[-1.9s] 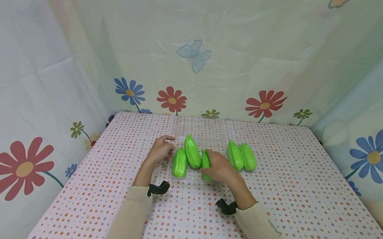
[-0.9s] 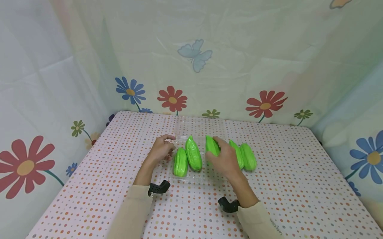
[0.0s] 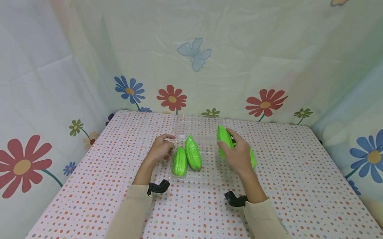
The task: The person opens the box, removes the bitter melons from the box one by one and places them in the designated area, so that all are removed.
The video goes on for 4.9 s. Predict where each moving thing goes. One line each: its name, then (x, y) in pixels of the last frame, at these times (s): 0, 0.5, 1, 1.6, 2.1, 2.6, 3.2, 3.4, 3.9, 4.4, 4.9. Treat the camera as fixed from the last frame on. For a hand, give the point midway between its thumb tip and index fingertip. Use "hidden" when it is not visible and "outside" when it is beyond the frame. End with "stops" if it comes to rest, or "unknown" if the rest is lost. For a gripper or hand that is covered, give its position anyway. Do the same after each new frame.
green bitter melon: (225, 141) (238, 138) (249, 139) (256, 142) (260, 145) (259, 149) (258, 152) stops
right hand: (232, 134) (244, 132) (256, 132) (264, 135) (270, 138) (269, 143) stops

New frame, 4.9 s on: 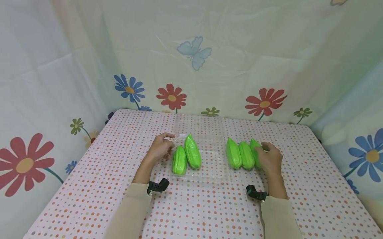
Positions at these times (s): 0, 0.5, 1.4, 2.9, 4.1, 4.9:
right hand: (269, 144) (268, 144) (273, 135) (233, 134) (208, 147) (203, 153)

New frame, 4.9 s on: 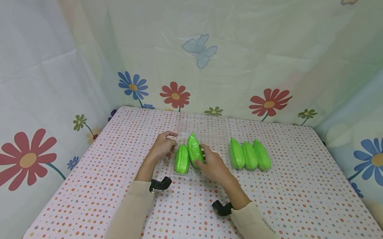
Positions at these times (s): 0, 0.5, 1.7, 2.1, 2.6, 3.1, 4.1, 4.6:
green bitter melon: (195, 151) (195, 150) (207, 139) (219, 133) (234, 129) (253, 129) (274, 139) (275, 147)
right hand: (205, 152) (206, 153) (219, 142) (231, 136) (247, 131) (266, 130) (289, 142) (291, 150)

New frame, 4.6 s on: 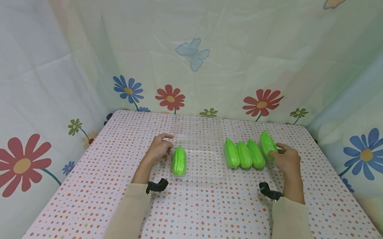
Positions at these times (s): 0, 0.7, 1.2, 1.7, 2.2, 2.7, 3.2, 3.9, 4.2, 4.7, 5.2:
right hand: (284, 148) (282, 154) (285, 148) (282, 151) (287, 142) (266, 132) (239, 131) (205, 139) (198, 142) (193, 147) (188, 153)

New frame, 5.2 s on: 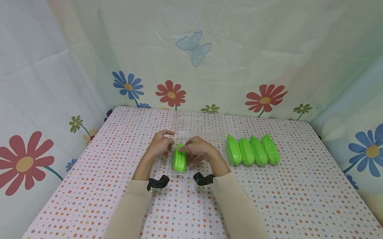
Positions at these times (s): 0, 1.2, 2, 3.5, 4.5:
green bitter melon: (180, 158) (179, 157) (188, 155) (218, 140) (249, 132)
right hand: (190, 150) (185, 153) (195, 146) (225, 130) (259, 124)

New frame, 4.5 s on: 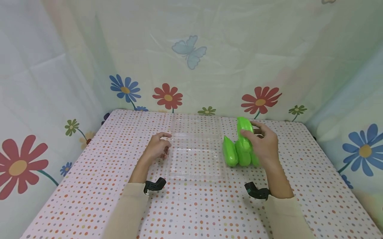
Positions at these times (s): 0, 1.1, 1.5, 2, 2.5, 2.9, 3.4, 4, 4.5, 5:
green bitter melon: (245, 133) (271, 133) (276, 136) (279, 139) (279, 141) (279, 144) (278, 147) (278, 150) stops
right hand: (255, 125) (282, 125) (287, 128) (289, 132) (292, 134) (291, 138) (292, 141) (291, 143) stops

